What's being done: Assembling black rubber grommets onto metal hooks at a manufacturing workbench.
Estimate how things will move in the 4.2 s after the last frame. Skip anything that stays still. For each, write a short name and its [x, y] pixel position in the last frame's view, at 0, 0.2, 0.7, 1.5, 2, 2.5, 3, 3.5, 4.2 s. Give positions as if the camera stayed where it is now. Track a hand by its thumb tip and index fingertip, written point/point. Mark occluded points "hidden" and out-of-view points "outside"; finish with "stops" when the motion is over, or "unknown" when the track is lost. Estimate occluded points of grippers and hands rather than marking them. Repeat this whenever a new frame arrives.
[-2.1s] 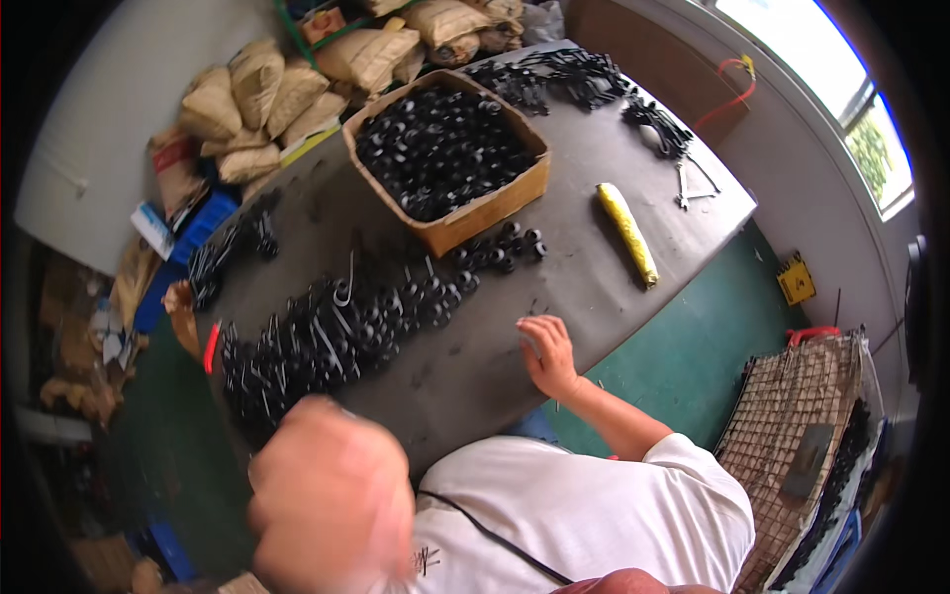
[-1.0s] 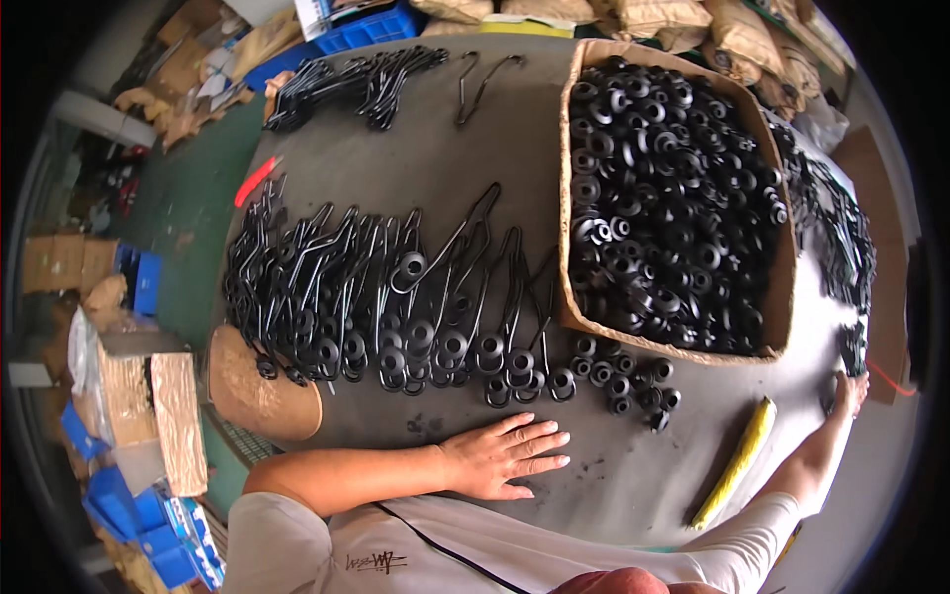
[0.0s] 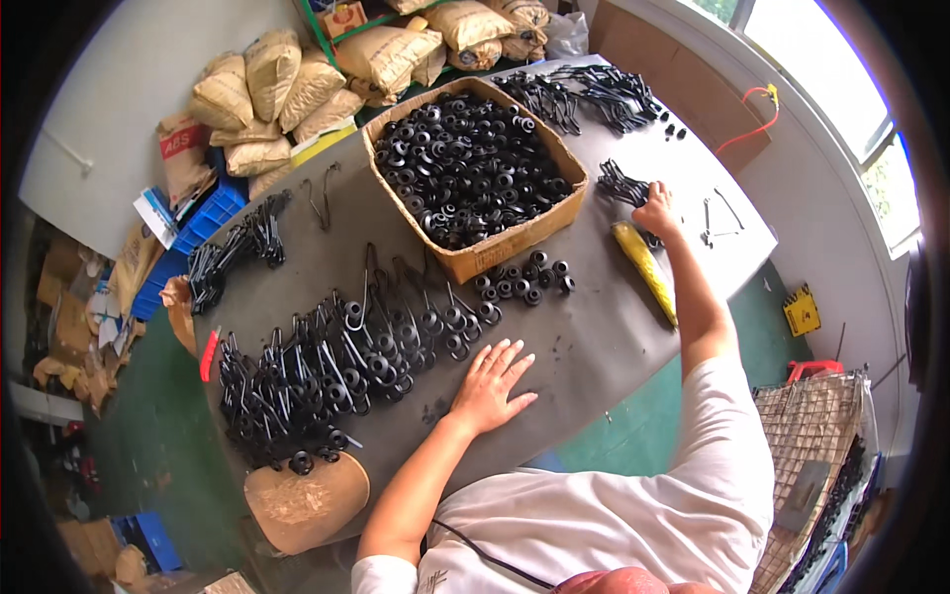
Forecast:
yellow wrapped roll: [646, 272] [628, 273] [621, 320] [689, 224] [686, 242] stops
bunch of black wire hooks: [629, 193] [624, 210] [623, 253] [623, 253] [618, 269] [602, 313] [599, 317] [610, 323] [606, 333]
left hand: [532, 397]/[531, 356] [524, 398]/[524, 360] [506, 415]/[507, 380] [505, 415]/[507, 383] [502, 417]/[500, 383] [477, 439]/[475, 407] [471, 436]/[470, 409] [531, 412]/[526, 380] [573, 341]/[569, 343]
right hand: [640, 209]/[651, 183] [634, 229]/[647, 201] [608, 330]/[614, 286] [679, 224]/[698, 203] [611, 274]/[633, 234] [607, 282]/[622, 284] [621, 297]/[629, 295] [620, 276]/[621, 284] [600, 300]/[594, 281]

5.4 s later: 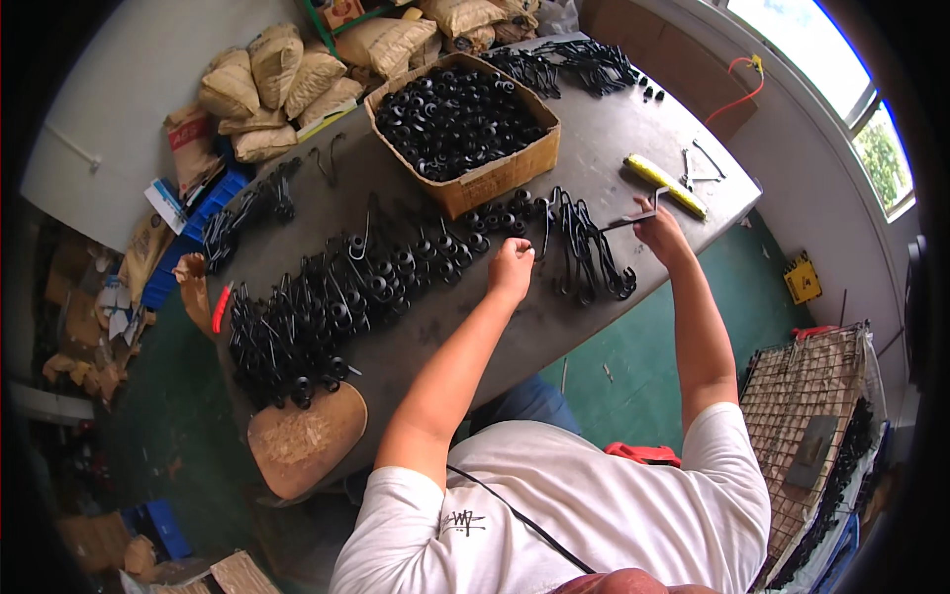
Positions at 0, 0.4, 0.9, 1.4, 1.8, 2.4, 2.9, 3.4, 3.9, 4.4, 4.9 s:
black wire double hook: [626, 223] [612, 227] [526, 313] [502, 315] [502, 315] [506, 309] [466, 342] [461, 351] [454, 354] [434, 354] [434, 354]
black rubber grommet: hidden hidden hidden hidden [466, 319] [420, 370] [431, 380] [445, 389] [420, 384] hidden hidden
black rubber grommet: hidden hidden hidden hidden hidden hidden hidden hidden hidden [528, 195] [515, 305]
left hand: [531, 249]/[526, 246] [530, 246]/[526, 239] [491, 305]/[497, 301] [485, 365]/[476, 338] [448, 356]/[439, 327] [405, 373]/[413, 362] [421, 383]/[421, 372] [437, 388]/[441, 376] [428, 371]/[426, 377] [432, 373]/[414, 364] [445, 364]/[410, 342]
right hand: [647, 196]/[634, 193] [621, 207]/[607, 209] [527, 295]/[525, 291] [521, 234]/[524, 219] [473, 318]/[470, 307] [514, 333]/[521, 296] [475, 365]/[477, 330] [472, 370]/[472, 335] [460, 379]/[468, 347] [519, 220]/[521, 207] [507, 316]/[506, 296]

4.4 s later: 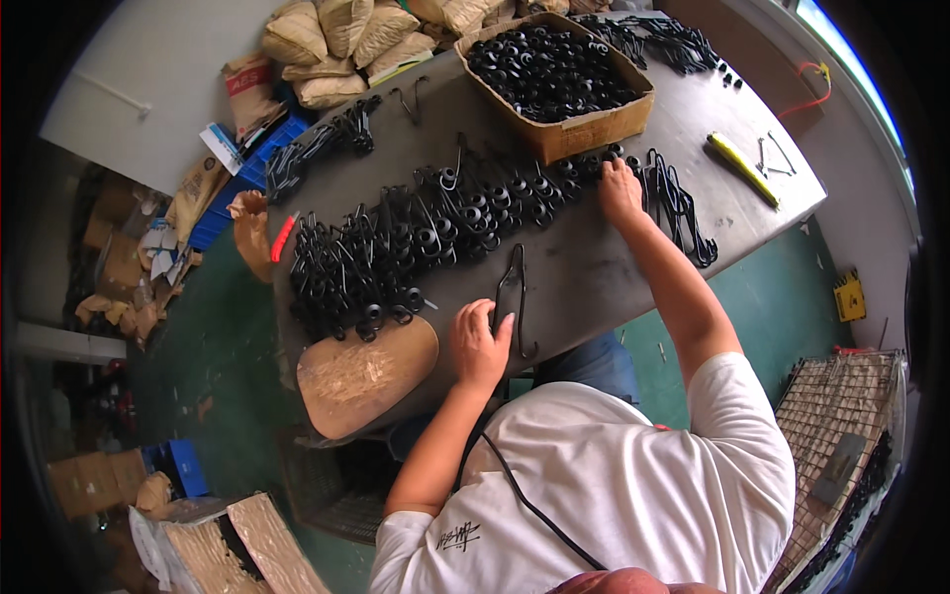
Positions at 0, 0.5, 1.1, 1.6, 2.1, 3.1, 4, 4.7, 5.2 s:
black wire double hook: [511, 300] [508, 301] [465, 303] [465, 310] [461, 313] [460, 311] [510, 181] hidden hidden
black rubber grommet: [612, 156] [596, 260] [509, 334] [508, 333] [508, 334] [509, 337] [537, 205] hidden hidden
left hand: [509, 318]/[492, 307] [522, 311]/[487, 285] [490, 305]/[454, 293] [481, 306]/[457, 295] [479, 310]/[452, 297] [481, 307]/[456, 298] [476, 311]/[447, 284] [522, 331]/[503, 301] [524, 334]/[507, 305]
right hand: [601, 179]/[604, 167] [587, 270]/[588, 250] [507, 345]/[509, 319] [504, 345]/[502, 320] [510, 346]/[502, 323] [503, 345]/[511, 326] [521, 205]/[534, 190] [644, 171]/[665, 160] [671, 150]/[671, 149]

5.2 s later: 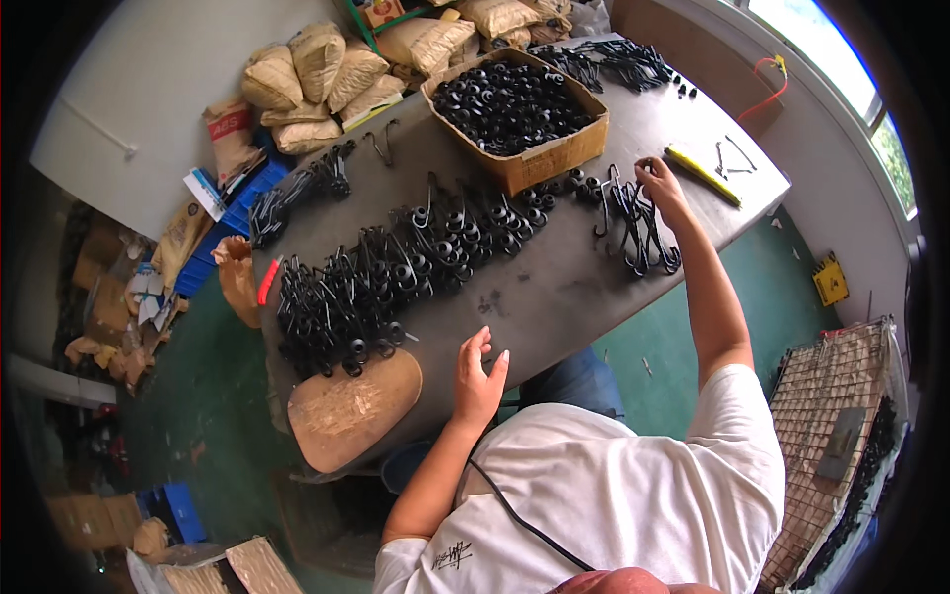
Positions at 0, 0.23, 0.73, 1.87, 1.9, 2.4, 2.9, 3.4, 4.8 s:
black wire double hook: [644, 200] [654, 190] [530, 307] [526, 302] [527, 304] [537, 307] [522, 315] [515, 320] [486, 333]
black rubber grommet: hidden hidden hidden [485, 331] [483, 334] [483, 343] [493, 353] [488, 351] [466, 363]
left hand: [505, 357]/[486, 329] [521, 350]/[502, 320] [516, 344]/[510, 322] [480, 339]/[481, 327] [474, 339]/[477, 329] [470, 350]/[476, 334] [481, 352]/[495, 336] [473, 351]/[482, 342] [477, 349]/[468, 357]
right hand: [635, 168]/[635, 168] [650, 151]/[641, 145] [533, 238]/[531, 228] [526, 323]/[530, 304] [535, 320]/[541, 292] [550, 329]/[551, 295] [534, 335]/[535, 300] [529, 338]/[529, 304] [540, 252]/[540, 232]

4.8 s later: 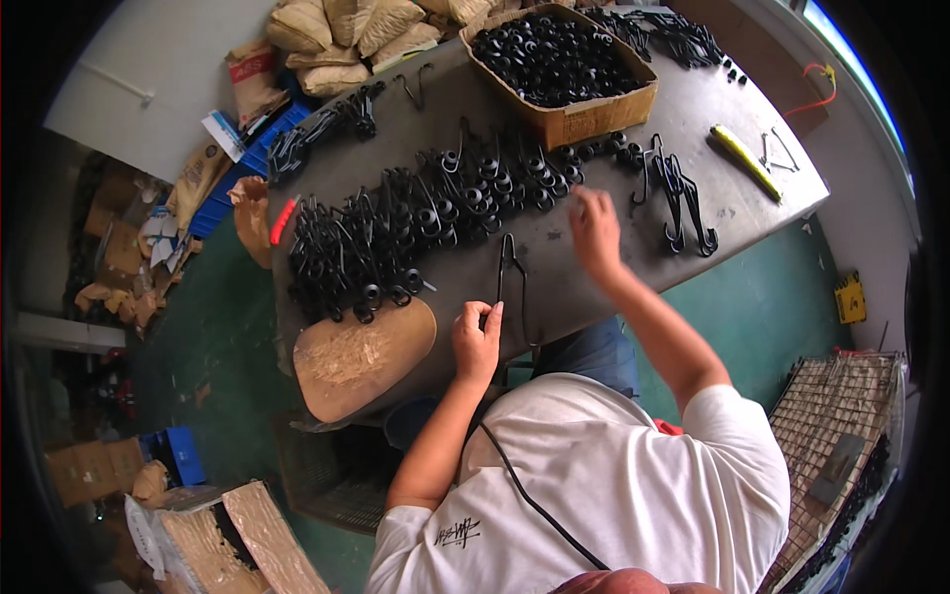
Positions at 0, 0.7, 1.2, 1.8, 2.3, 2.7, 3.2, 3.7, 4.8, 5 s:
black wire double hook: [509, 290] [506, 285] [488, 294] [477, 291] [484, 291] [485, 292] [481, 292] [492, 301] [521, 161] [521, 161]
black rubber grommet: hidden [606, 189] [545, 311] [525, 320] [521, 320] [523, 318] [524, 322] [530, 335] hidden hidden
left hand: [497, 306]/[487, 313] [520, 298]/[487, 268] [515, 299]/[481, 285] [506, 295]/[471, 283] [499, 296]/[478, 284] [500, 299]/[481, 288] [502, 295]/[470, 285] [511, 306]/[483, 296] [527, 307]/[510, 283] [535, 310]/[518, 284]
right hand: [573, 212]/[575, 191] [597, 191]/[606, 173] [547, 312]/[537, 298] [521, 330]/[524, 307] [517, 328]/[523, 305] [519, 328]/[527, 305] [520, 330]/[528, 312] [528, 343]/[528, 322] [672, 171]/[672, 166] [662, 184]/[667, 174]

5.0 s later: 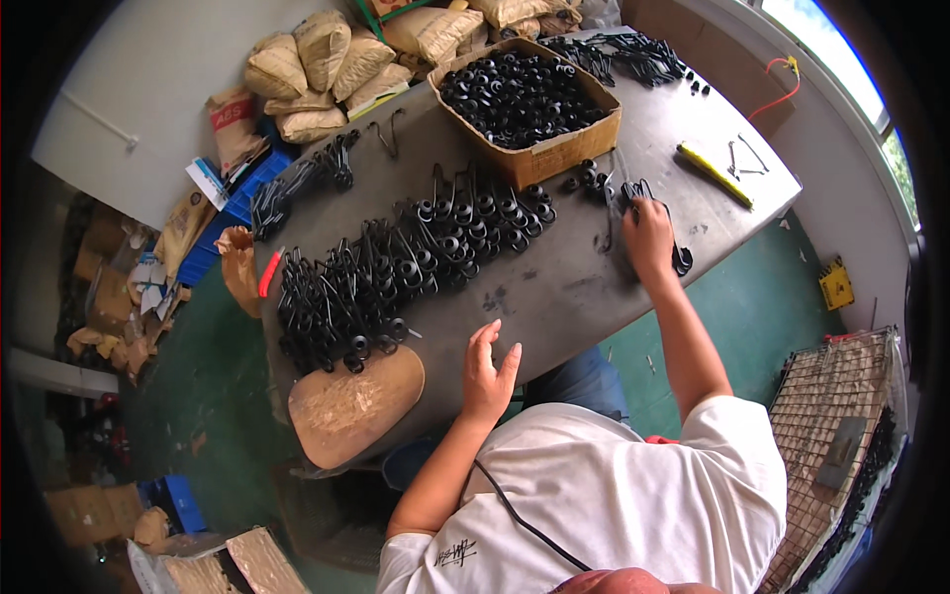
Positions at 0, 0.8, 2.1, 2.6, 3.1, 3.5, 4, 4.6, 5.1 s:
black wire double hook: [613, 205] [532, 295] [514, 319] [509, 323] [503, 337] [493, 334] [494, 335] [460, 331] [460, 334]
black rubber grommet: hidden [589, 220] [493, 351] [498, 359] [480, 366] hidden hidden hidden hidden
black rubber grommet: hidden hidden [584, 196] [584, 196] [584, 196] [584, 196] [559, 263] [501, 354] [505, 357]
left hand: [518, 348]/[499, 324] [533, 358]/[532, 332] [476, 349]/[491, 339] [487, 355]/[489, 337] [488, 354]/[486, 359] [484, 359]/[473, 363] [510, 346]/[474, 319] [488, 338]/[456, 326] [482, 339]/[459, 330]
right hand: [631, 211]/[635, 200] [586, 223]/[594, 211] [530, 334]/[528, 307] [529, 348]/[526, 313] [516, 359]/[519, 323] [575, 203]/[591, 187] [560, 262]/[564, 250] [507, 369]/[504, 345] [505, 373]/[506, 350]

